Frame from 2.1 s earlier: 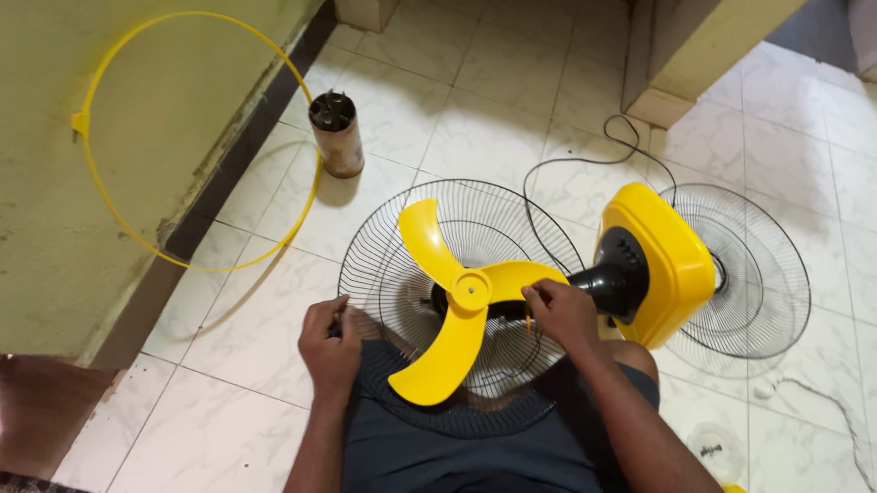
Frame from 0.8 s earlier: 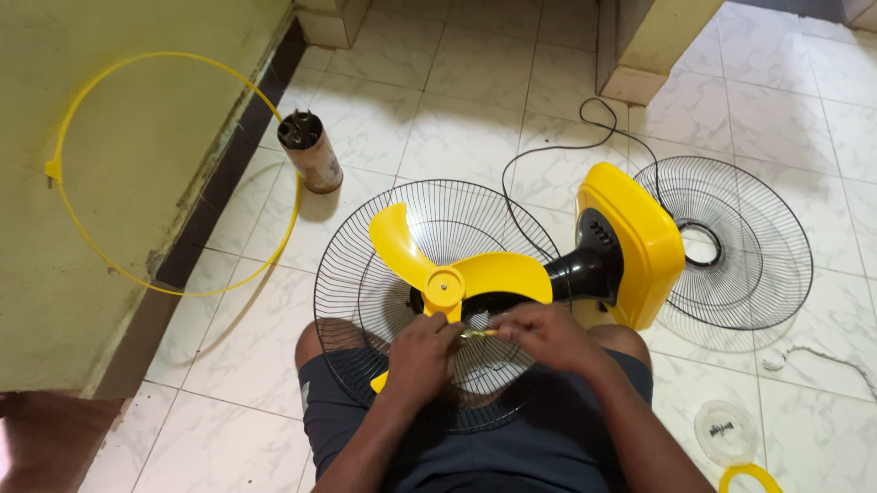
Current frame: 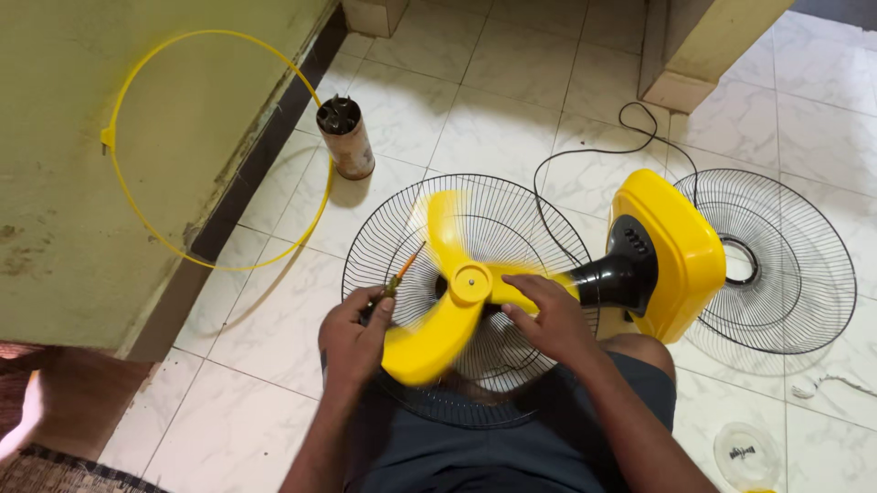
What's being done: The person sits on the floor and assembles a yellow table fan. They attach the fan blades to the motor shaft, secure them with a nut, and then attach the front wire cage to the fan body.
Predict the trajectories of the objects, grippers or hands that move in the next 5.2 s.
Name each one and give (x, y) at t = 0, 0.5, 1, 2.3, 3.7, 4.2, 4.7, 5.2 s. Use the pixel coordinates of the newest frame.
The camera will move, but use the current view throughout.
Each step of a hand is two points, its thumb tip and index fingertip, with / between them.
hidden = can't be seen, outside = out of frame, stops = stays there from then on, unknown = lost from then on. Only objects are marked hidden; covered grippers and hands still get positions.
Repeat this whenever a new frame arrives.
small green and orange screwdriver: (399, 275) (429, 298) (445, 301) (399, 297) (448, 299) (445, 303) (370, 303) (422, 309)
left hand: (389, 302)/(385, 294) (418, 320)/(418, 313) (434, 321)/(435, 312) (388, 322)/(392, 314) (435, 323)/(436, 318) (433, 325)/(434, 319) (364, 328)/(374, 325) (409, 333)/(411, 327)
right hand: (505, 307)/(506, 276) (483, 307)/(477, 277) (479, 294)/(469, 280) (470, 420)/(454, 372) (477, 291)/(482, 258) (504, 265)/(510, 237) (547, 408)/(545, 389) (474, 326)/(500, 263)

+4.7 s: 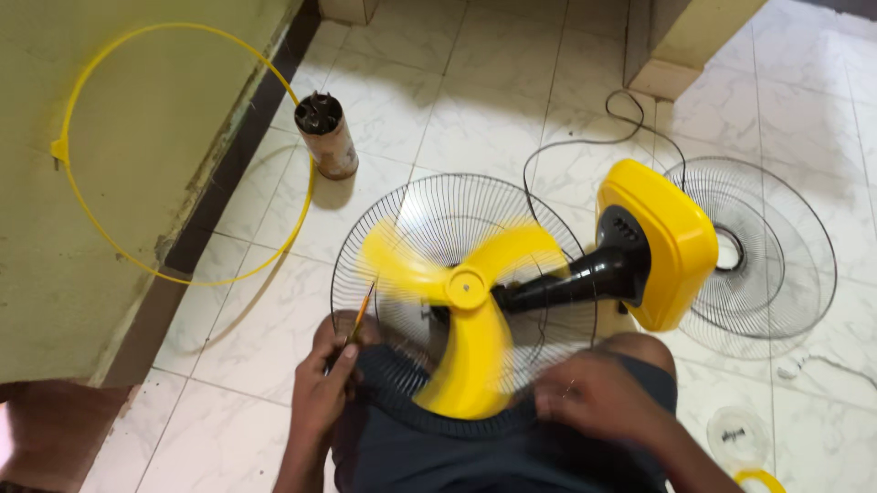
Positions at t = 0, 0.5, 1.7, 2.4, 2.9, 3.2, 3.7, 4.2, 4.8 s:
small green and orange screwdriver: (359, 319) (414, 320) (385, 308) (403, 313) (442, 338) (498, 336) (511, 323) (491, 293) (479, 291)
left hand: (354, 346)/(364, 341) (403, 347)/(404, 340) (378, 324)/(375, 316) (386, 331)/(387, 315) (426, 355)/(435, 344) (475, 352)/(474, 334) (462, 291)/(462, 285) (461, 292)/(456, 290) (463, 299)/(460, 290)
right hand: (549, 411)/(544, 391) (468, 333)/(489, 266) (532, 351)/(532, 340) (502, 379)/(514, 326) (498, 356)/(493, 332) (510, 327)/(493, 329) (503, 311)/(496, 304) (478, 298)/(482, 284) (466, 299)/(468, 282)

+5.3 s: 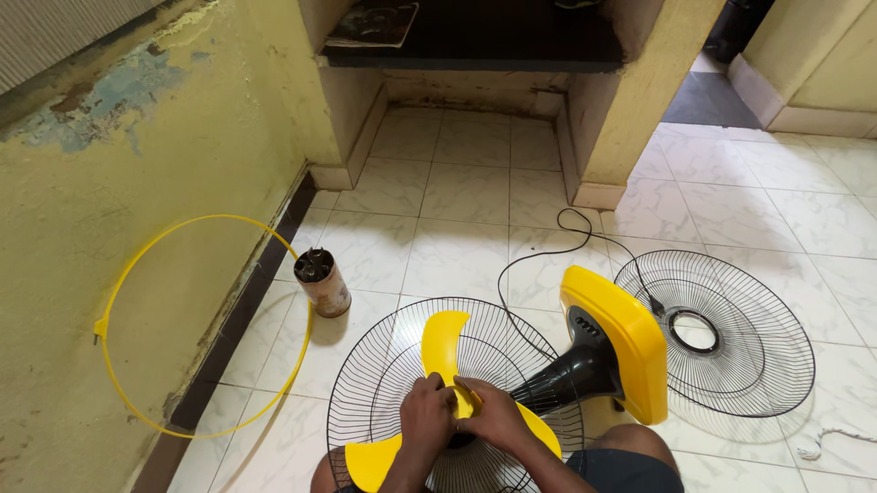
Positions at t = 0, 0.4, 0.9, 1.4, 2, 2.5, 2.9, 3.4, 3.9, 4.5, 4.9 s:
small green and orange screwdriver: (469, 396) (465, 394) (464, 396) (476, 412) (492, 432) (372, 409) (411, 414) (389, 434) (395, 432) (404, 419) (410, 421)
left hand: (454, 404)/(451, 402) (454, 413)/(451, 406) (451, 402)/(449, 400) (450, 419)/(442, 420) (485, 460)/(478, 455) (382, 442)/(392, 446) (410, 440)/(414, 435) (389, 461)/(397, 459) (394, 458)/(401, 449) (402, 451)/(395, 434) (405, 448)/(396, 434)
right hand: (455, 426)/(459, 381) (456, 429)/(458, 380) (456, 425)/(458, 377) (546, 400)/(544, 392) (510, 408)/(495, 402) outside (474, 466)/(472, 416) (509, 448)/(512, 410) (490, 456)/(496, 410) (504, 446)/(515, 403) (508, 443)/(519, 402)

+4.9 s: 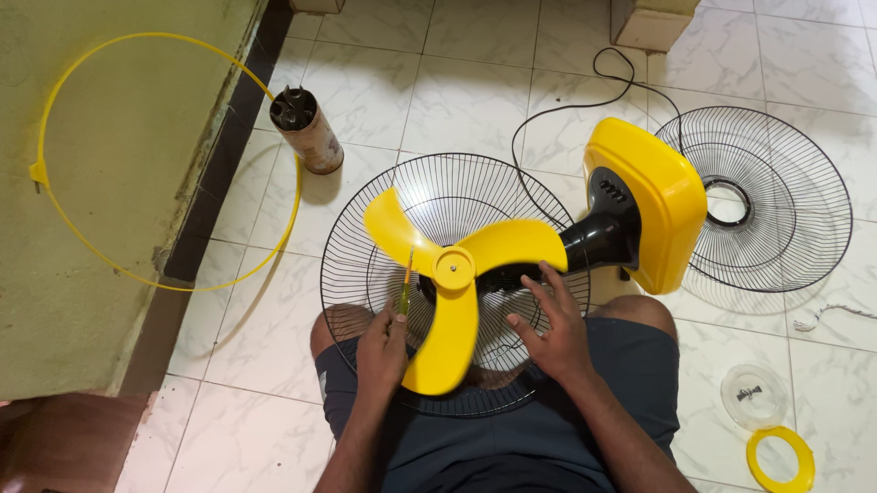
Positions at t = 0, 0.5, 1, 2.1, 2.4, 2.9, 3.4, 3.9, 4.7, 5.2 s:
small green and orange screwdriver: (406, 292) (410, 293) (491, 330) (480, 279) (494, 274) (482, 261) (482, 262) (491, 259) (470, 298) (481, 300)
left hand: (401, 317)/(392, 302) (404, 315)/(396, 299) (462, 350)/(465, 361) (451, 287)/(435, 253) stops
right hand: (508, 318)/(524, 280) (498, 333)/(513, 287) (483, 339)/(479, 309) (459, 290)/(466, 247) (474, 270)/(470, 251) (460, 259)/(460, 259) (460, 258)/(459, 258) (467, 253)/(465, 242) (460, 310)/(456, 290) (467, 305)/(464, 271)

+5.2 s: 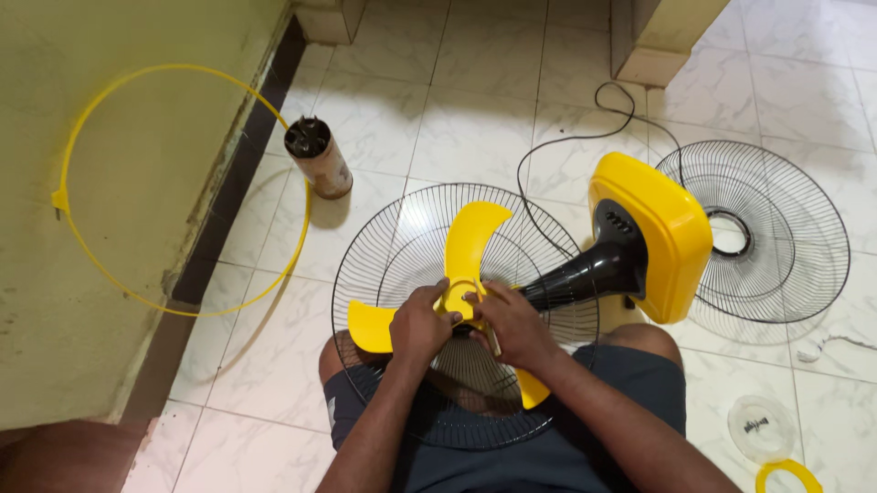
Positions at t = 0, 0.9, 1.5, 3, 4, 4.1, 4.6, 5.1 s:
small green and orange screwdriver: (488, 330) (474, 325) (475, 322) (457, 321) (452, 313) (456, 314) (460, 322) (453, 314)
left hand: (458, 319)/(444, 282) (459, 304)/(461, 295) (462, 303)/(457, 291) (447, 308)/(444, 300) stops
right hand: (473, 335)/(471, 301) (466, 321)/(467, 300) (465, 322)/(467, 301) (456, 307)/(453, 303) stops

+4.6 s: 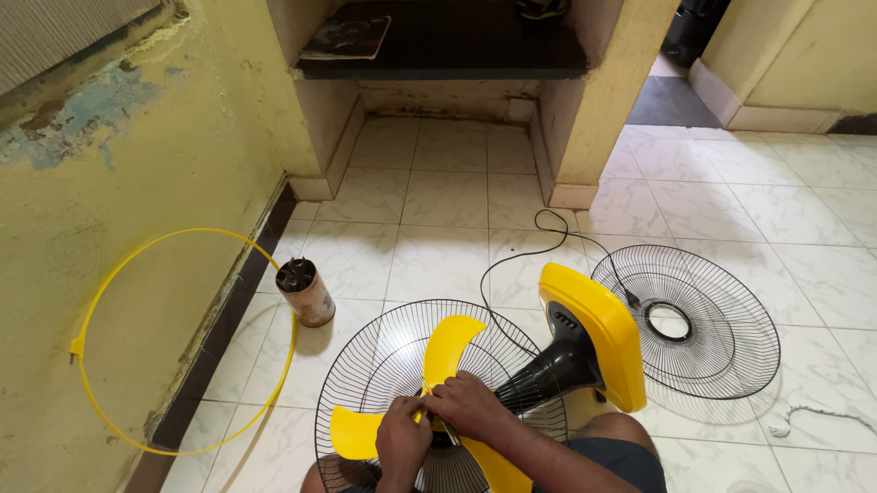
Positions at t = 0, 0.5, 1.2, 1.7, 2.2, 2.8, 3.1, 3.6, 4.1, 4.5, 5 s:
small green and orange screwdriver: (441, 425) (435, 418) (466, 425) (478, 431) (476, 441) stops
left hand: (427, 414)/(424, 404) (426, 412)/(425, 404) (434, 408)/(427, 399) (438, 399)/(435, 396) (441, 403)/(438, 401) (437, 406)/(434, 401) (440, 406)/(436, 401) (435, 407)/(434, 401) (442, 406)/(435, 402) (444, 412)/(437, 402) (445, 414)/(435, 411)
right hand: (435, 410)/(427, 403) (435, 410)/(433, 403) (454, 423)/(458, 403) (463, 446)/(471, 407) (466, 454)/(469, 415) stops

